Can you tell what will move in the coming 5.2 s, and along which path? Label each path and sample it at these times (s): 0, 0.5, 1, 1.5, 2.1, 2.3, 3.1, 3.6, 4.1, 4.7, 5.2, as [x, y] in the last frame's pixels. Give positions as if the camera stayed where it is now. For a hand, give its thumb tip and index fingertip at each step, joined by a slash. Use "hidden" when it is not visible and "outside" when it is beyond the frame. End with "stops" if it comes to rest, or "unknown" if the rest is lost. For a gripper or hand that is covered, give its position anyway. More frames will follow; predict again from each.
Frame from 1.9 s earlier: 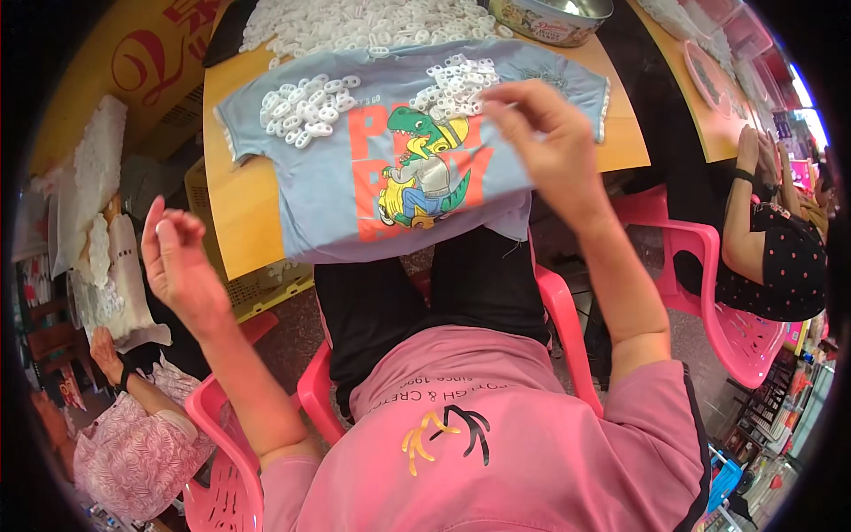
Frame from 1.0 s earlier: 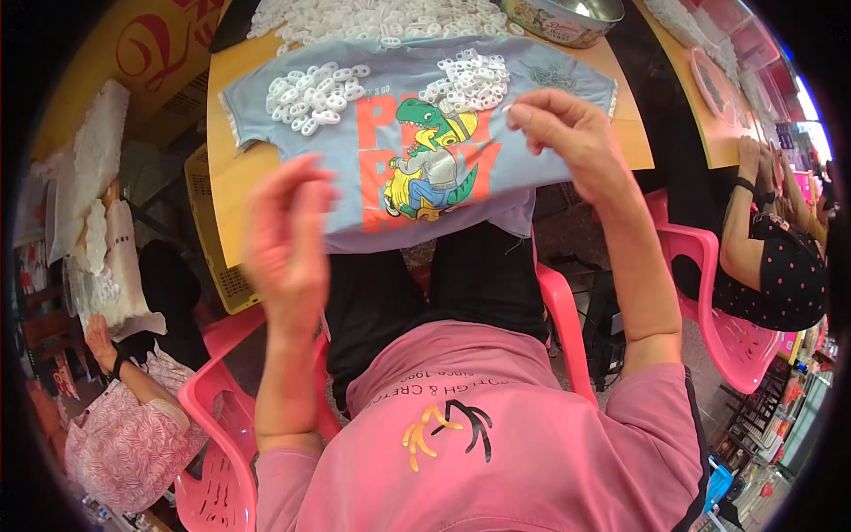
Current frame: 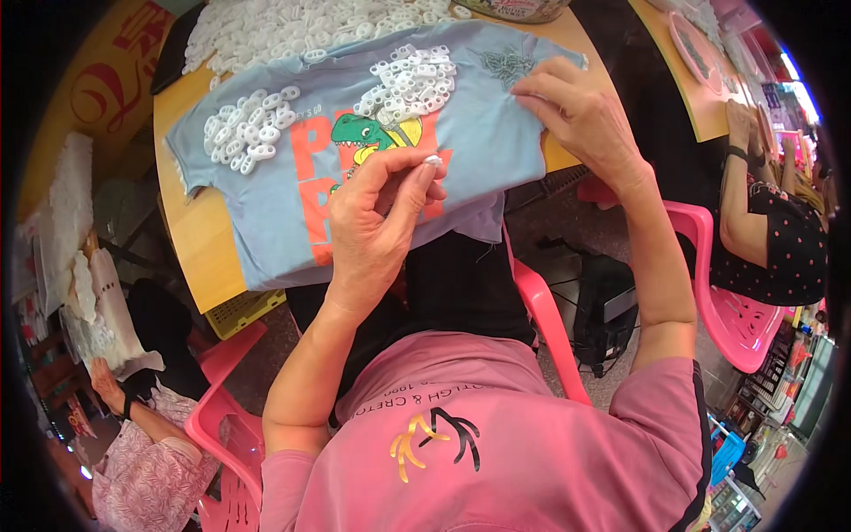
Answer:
right hand: [530, 96]/[528, 84] [507, 91]/[506, 83] [469, 68]/[472, 58] [496, 49]/[486, 34] [538, 93]/[542, 84] [528, 95]/[532, 84] [509, 114]/[511, 104] [509, 121]/[505, 107] [507, 108]/[503, 92] [504, 96]/[493, 87] [502, 101]/[500, 93]

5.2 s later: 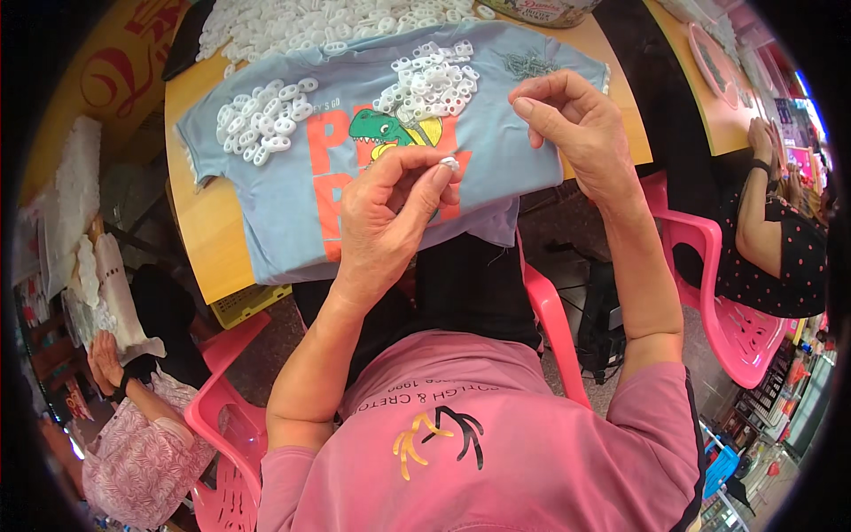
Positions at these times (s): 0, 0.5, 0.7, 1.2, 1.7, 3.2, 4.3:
small white plastic insert with holes: [449, 164] [446, 152] [444, 150] [443, 148] [433, 143] [440, 147] [425, 138]
tiny metal spring: [512, 102] [487, 123] [455, 140] [455, 141] hidden hidden hidden
left hand: [443, 171]/[447, 163] [442, 161]/[446, 153] [441, 158]/[445, 150] [439, 154]/[443, 152] [431, 151]/[433, 154] [430, 147]/[437, 153] [421, 145]/[426, 151]
right hand: [522, 105]/[519, 96] [500, 123]/[489, 113] [468, 135]/[461, 135] [463, 134]/[457, 134] [446, 138]/[446, 136] [458, 149]/[464, 147] [438, 144]/[446, 145]

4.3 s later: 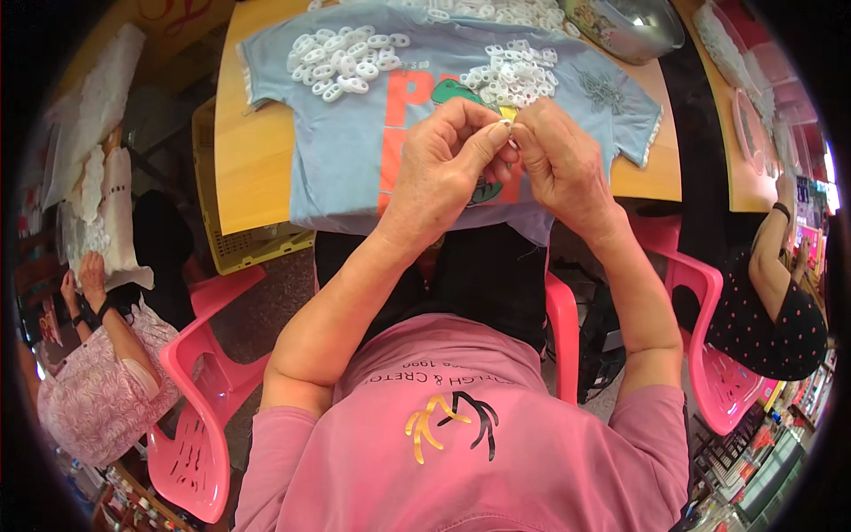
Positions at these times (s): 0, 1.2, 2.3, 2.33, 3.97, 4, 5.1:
small white plastic insert with holes: [507, 122] hidden [503, 118] [502, 118] [494, 106] [493, 105] [511, 95]
white oval plastic cord lock shell: hidden hidden [543, 103] [541, 104] [514, 99] [512, 99] [517, 86]
left hand: [504, 127]/[504, 134] [522, 139]/[522, 143] [503, 124]/[504, 125] [503, 125]/[504, 125] [491, 111]/[494, 115] [490, 110]/[494, 115] [491, 96]/[510, 94]
right hand: [516, 131]/[522, 134] [408, 77]/[403, 61] [560, 106]/[541, 90] [560, 106]/[541, 90] [529, 109]/[527, 87] [526, 109]/[524, 87] [537, 94]/[527, 72]

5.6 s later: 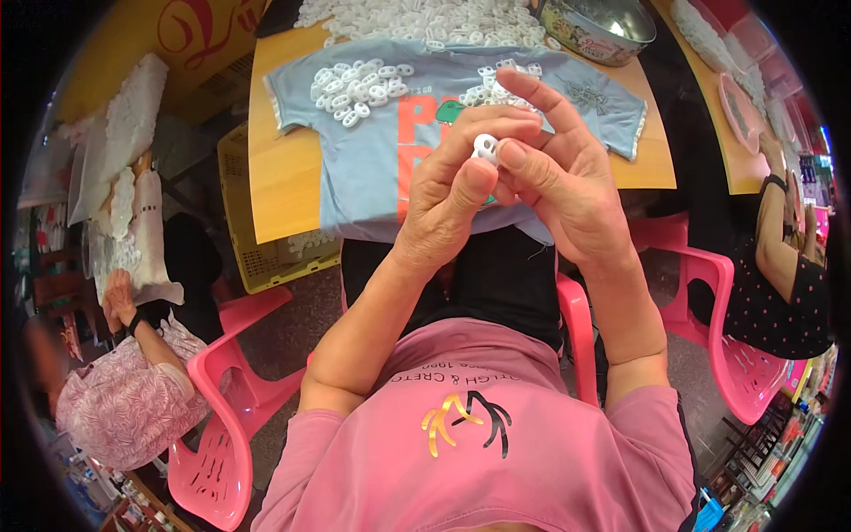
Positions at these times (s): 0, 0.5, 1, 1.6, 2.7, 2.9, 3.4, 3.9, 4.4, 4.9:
white oval plastic cord lock shell: [485, 149] [432, 161] hidden hidden hidden hidden hidden hidden hidden hidden
small white plastic insert with holes: hidden hidden hidden hidden [535, 163] [534, 164] [534, 163] [522, 145] stops
left hand: [479, 154]/[524, 131] [437, 167]/[470, 144] [229, 220]/[221, 215] [277, 189]/[263, 162] [528, 164]/[526, 164] [526, 165]/[524, 164] [526, 164]/[524, 164] [511, 143]/[514, 145] stops
right hand: [514, 150]/[500, 85] [465, 166]/[464, 84] [528, 126]/[525, 115] [526, 122]/[530, 109] [599, 126]/[598, 115] [588, 117]/[585, 105] [547, 118]/[550, 111] [561, 104]/[557, 91] [542, 139]/[529, 131] [539, 138]/[529, 132]

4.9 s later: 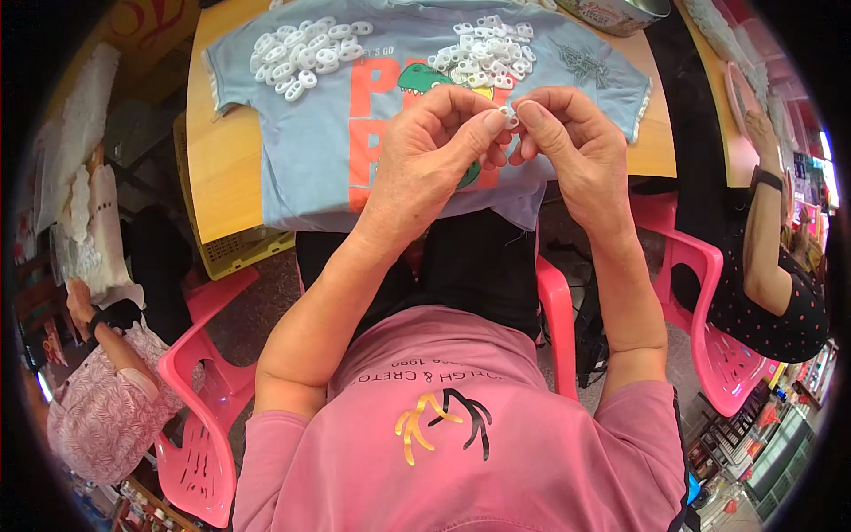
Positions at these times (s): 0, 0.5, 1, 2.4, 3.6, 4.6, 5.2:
small white plastic insert with holes: [508, 117] [506, 117] [502, 110] [509, 122] [362, 131] [430, 126] [434, 124]
left hand: [497, 114]/[498, 119] [497, 114]/[498, 119] [493, 103]/[494, 111] [502, 118]/[500, 124] [347, 135]/[359, 131] [419, 129]/[421, 119] [418, 124]/[427, 115]
right hand: [529, 112]/[515, 103] [525, 112]/[513, 108] [514, 108]/[507, 96] [523, 117]/[529, 120] [372, 59]/[369, 41] [471, 106]/[459, 77] [486, 115]/[480, 80]

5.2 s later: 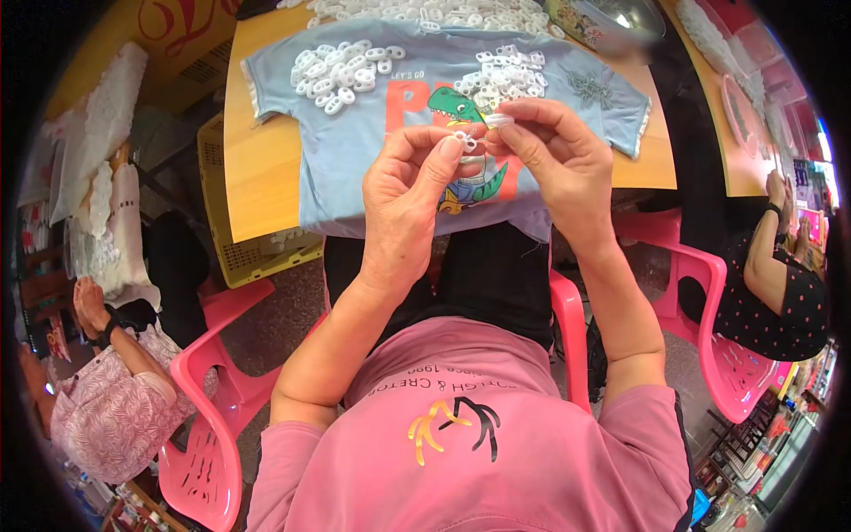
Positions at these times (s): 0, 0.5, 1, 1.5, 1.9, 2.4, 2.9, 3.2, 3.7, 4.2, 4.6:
white oval plastic cord lock shell: [499, 121] [493, 129] [493, 123] [491, 125] [479, 132] [455, 141] [355, 212] [174, 202] hidden hidden hidden
small white plastic insert with holes: hidden hidden hidden hidden hidden hidden hidden hidden hidden [524, 114] [519, 158]
left hand: [453, 140]/[458, 133] [461, 141]/[466, 136] [471, 145]/[471, 142] [469, 145]/[469, 143] [468, 142]/[468, 144] [437, 145]/[459, 130] [347, 242]/[402, 197] [176, 202]/[183, 163] [218, 214]/[211, 210] [393, 159]/[394, 136] [507, 160]/[511, 141]
right hand: [509, 134]/[503, 104] [504, 136]/[498, 110] [509, 132]/[499, 109] [504, 133]/[497, 110] [492, 143]/[484, 124] [476, 142]/[464, 103] [384, 220]/[384, 100] [473, 151]/[462, 121] [523, 106]/[529, 98] [538, 106]/[520, 104] [530, 140]/[510, 126]

